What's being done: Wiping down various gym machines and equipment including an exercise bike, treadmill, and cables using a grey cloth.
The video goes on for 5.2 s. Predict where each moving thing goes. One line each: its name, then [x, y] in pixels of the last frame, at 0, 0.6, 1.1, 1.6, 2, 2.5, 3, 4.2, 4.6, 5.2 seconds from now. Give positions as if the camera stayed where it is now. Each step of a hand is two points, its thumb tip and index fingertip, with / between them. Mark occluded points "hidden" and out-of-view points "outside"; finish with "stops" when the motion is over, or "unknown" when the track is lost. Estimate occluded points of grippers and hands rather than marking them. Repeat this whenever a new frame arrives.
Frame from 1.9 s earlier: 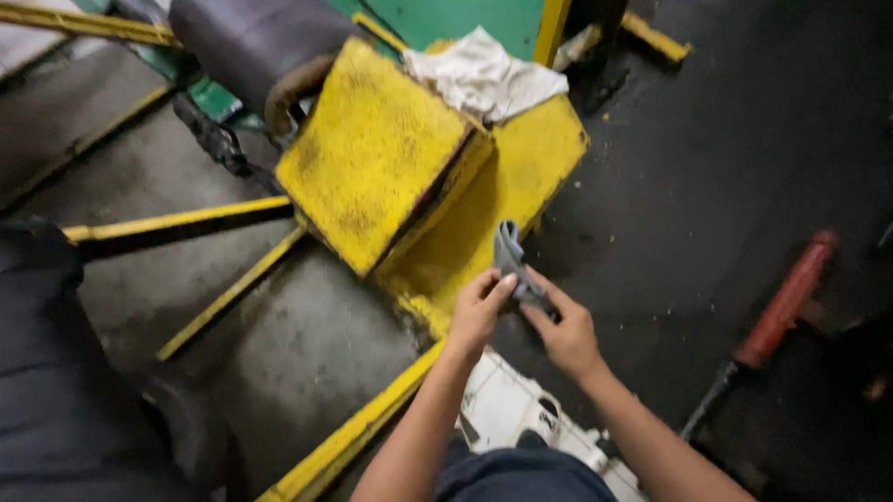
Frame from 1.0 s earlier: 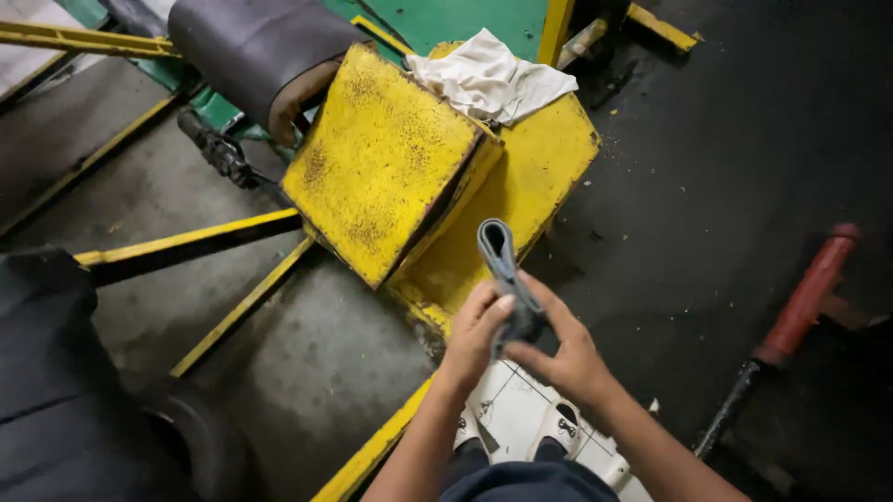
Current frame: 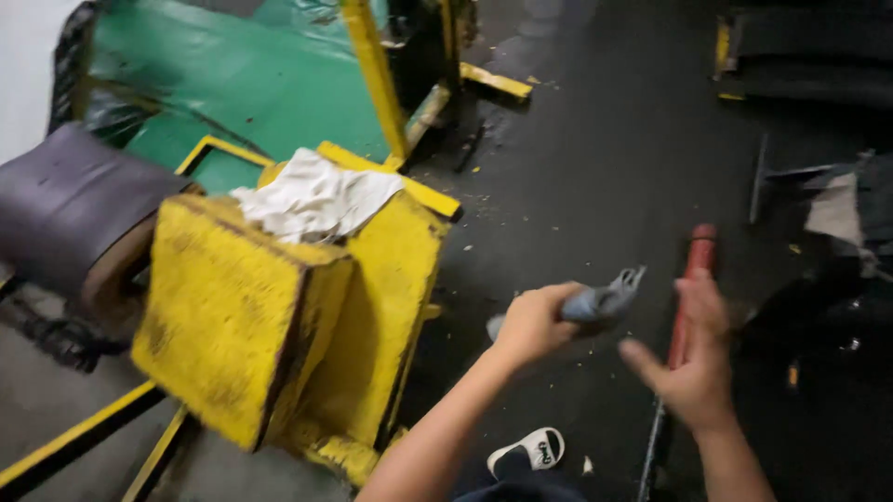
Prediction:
grey cloth: [592, 303] [796, 289] outside outside outside outside [882, 179] outside outside outside
left hand: [579, 322]/[589, 294] [729, 247]/[732, 242] outside [880, 193]/[867, 172] [875, 184]/[864, 176] [851, 169]/[846, 182] [821, 141]/[805, 155] outside outside outside
right hand: [639, 326]/[693, 274] [861, 305]/[866, 301] outside outside [874, 276]/[888, 244] [870, 221]/outside [853, 167]/[873, 170] outside outside outside

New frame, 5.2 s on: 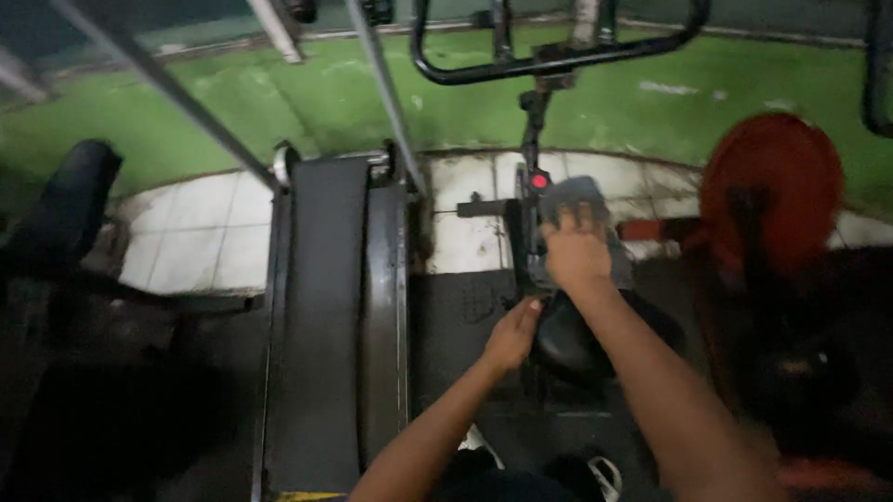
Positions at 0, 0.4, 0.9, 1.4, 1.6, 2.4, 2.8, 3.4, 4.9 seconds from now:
grey cloth: [580, 223] [546, 305] [503, 308] [506, 261] [526, 240] [527, 31] [506, 75] outside [583, 32]
left hand: [537, 301]/[539, 296] [508, 316]/[525, 311] [481, 303]/[473, 285] [461, 269]/[452, 252] [488, 226]/[487, 196] [511, 63]/[502, 11] [449, 9]/outside [429, 30]/[432, 24] [550, 13]/outside
right hand: [555, 246]/[551, 229] [530, 326]/[540, 298] [526, 303]/[524, 291] [539, 263]/[548, 255] [552, 247]/[570, 216] [530, 79]/[546, 41] [499, 49]/[534, 25] outside [546, 49]/[559, 27]

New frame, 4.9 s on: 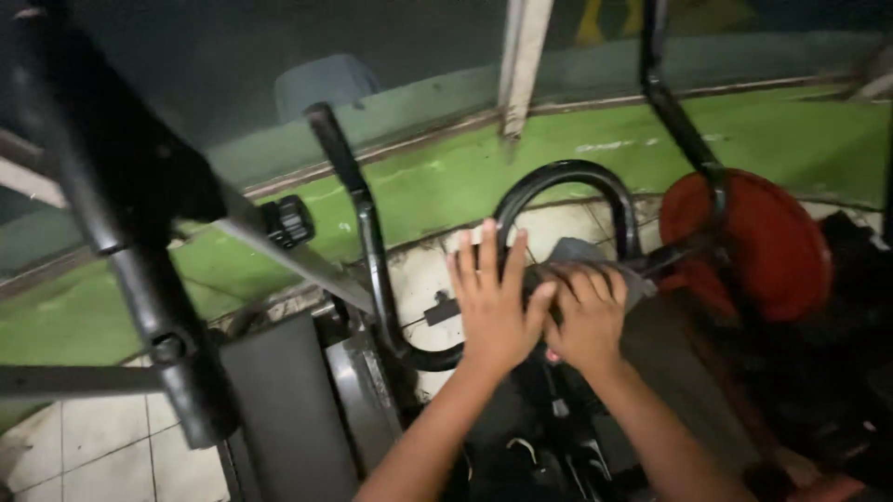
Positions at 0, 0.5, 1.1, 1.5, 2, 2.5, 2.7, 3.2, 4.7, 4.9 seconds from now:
grey cloth: [593, 272] [612, 210] [620, 223] [718, 293] [691, 222] [659, 179] [662, 147] [667, 159] [198, 324] [165, 233]
left hand: [558, 285]/[527, 232] [568, 279]/[566, 234] [561, 275]/[566, 232] [596, 280]/[600, 248] [633, 234]/[603, 219] [671, 15]/[637, 9] [677, 11]/[638, 12] [676, 20]/[641, 15] [228, 343]/[209, 299] [217, 347]/[199, 302]
right hand: [550, 293]/[558, 265] [608, 191]/[605, 186] [640, 192]/[614, 202] [730, 287]/[742, 272] [705, 186]/[724, 186] [659, 137]/[661, 158] [679, 96]/[668, 110] [658, 168]/[697, 133] [196, 342]/[175, 282] [161, 270]/[136, 210]

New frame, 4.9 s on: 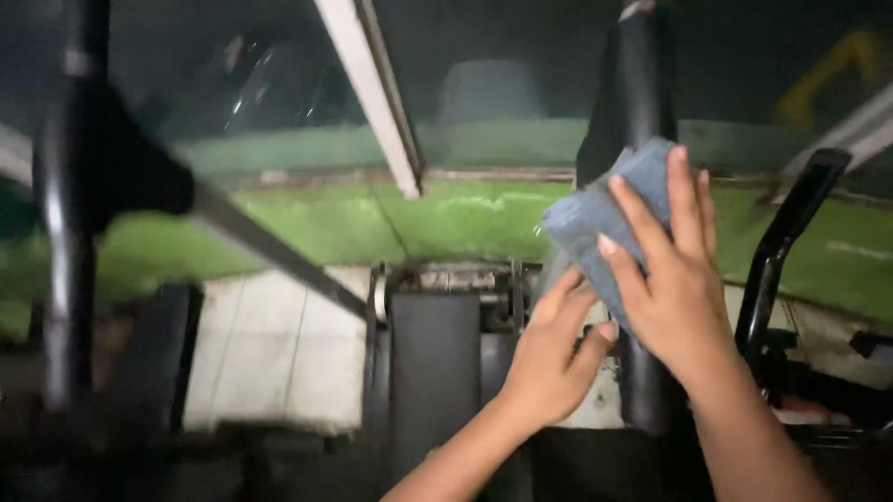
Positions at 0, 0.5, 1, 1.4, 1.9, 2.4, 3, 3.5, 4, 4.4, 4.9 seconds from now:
grey cloth: [614, 223] [622, 192] outside outside outside outside outside outside outside [168, 76] outside
left hand: [603, 340]/[591, 290] [587, 217]/[573, 181] outside outside outside outside outside/[92, 3] outside outside [29, 28]/outside [61, 67]/[24, 58]
right hand: [602, 255]/[612, 196] [600, 219]/[630, 158] outside outside outside [173, 21]/outside outside outside outside [104, 110]/[104, 110] [107, 7]/outside

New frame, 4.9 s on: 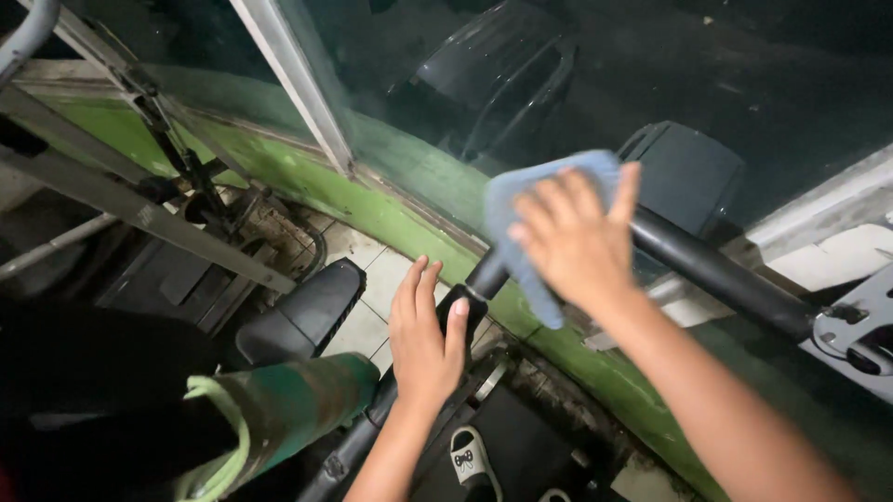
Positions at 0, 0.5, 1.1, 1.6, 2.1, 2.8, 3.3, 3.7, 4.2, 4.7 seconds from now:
grey cloth: [547, 216] [475, 281] [524, 245] [477, 293] [468, 286] [478, 287] [389, 430] [392, 445] [369, 460] [382, 463]
left hand: [461, 303]/[434, 265] [436, 320]/[413, 285] [462, 306]/[430, 267] [447, 315]/[436, 287] [452, 345]/[416, 311] [450, 360]/[425, 329] [320, 469]/[333, 449] [299, 494]/[307, 449] outside/[279, 467] outside/[298, 479]
right hand: [518, 229]/[522, 198] [444, 333]/[445, 296] [452, 270]/[477, 251] [472, 378]/[442, 306] [456, 330]/[441, 295] [453, 340]/[435, 298] [375, 481]/[361, 441] [389, 468]/[384, 440] [362, 485]/[354, 450] [371, 485]/[378, 446]

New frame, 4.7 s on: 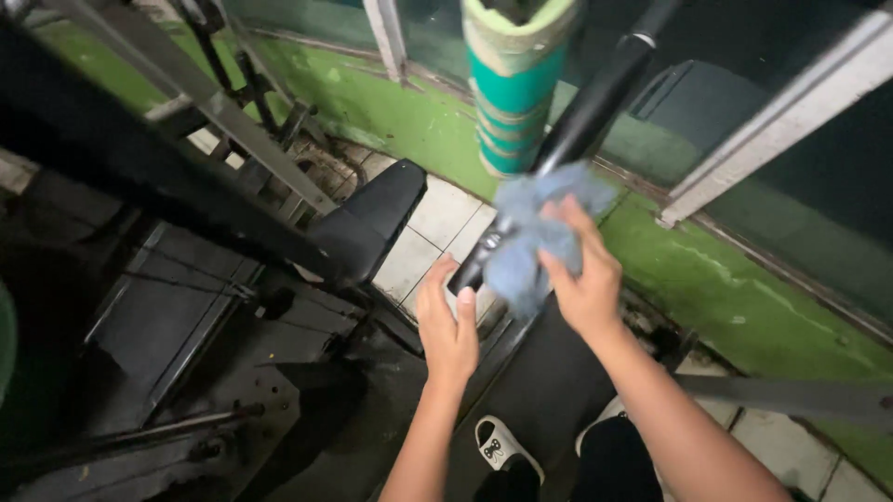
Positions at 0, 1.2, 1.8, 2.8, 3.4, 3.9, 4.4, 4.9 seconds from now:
grey cloth: [541, 234] outside outside outside outside outside outside outside
left hand: [467, 289]/[451, 263] outside outside outside outside outside outside outside
right hand: [528, 260]/[538, 216] outside outside outside outside outside outside outside

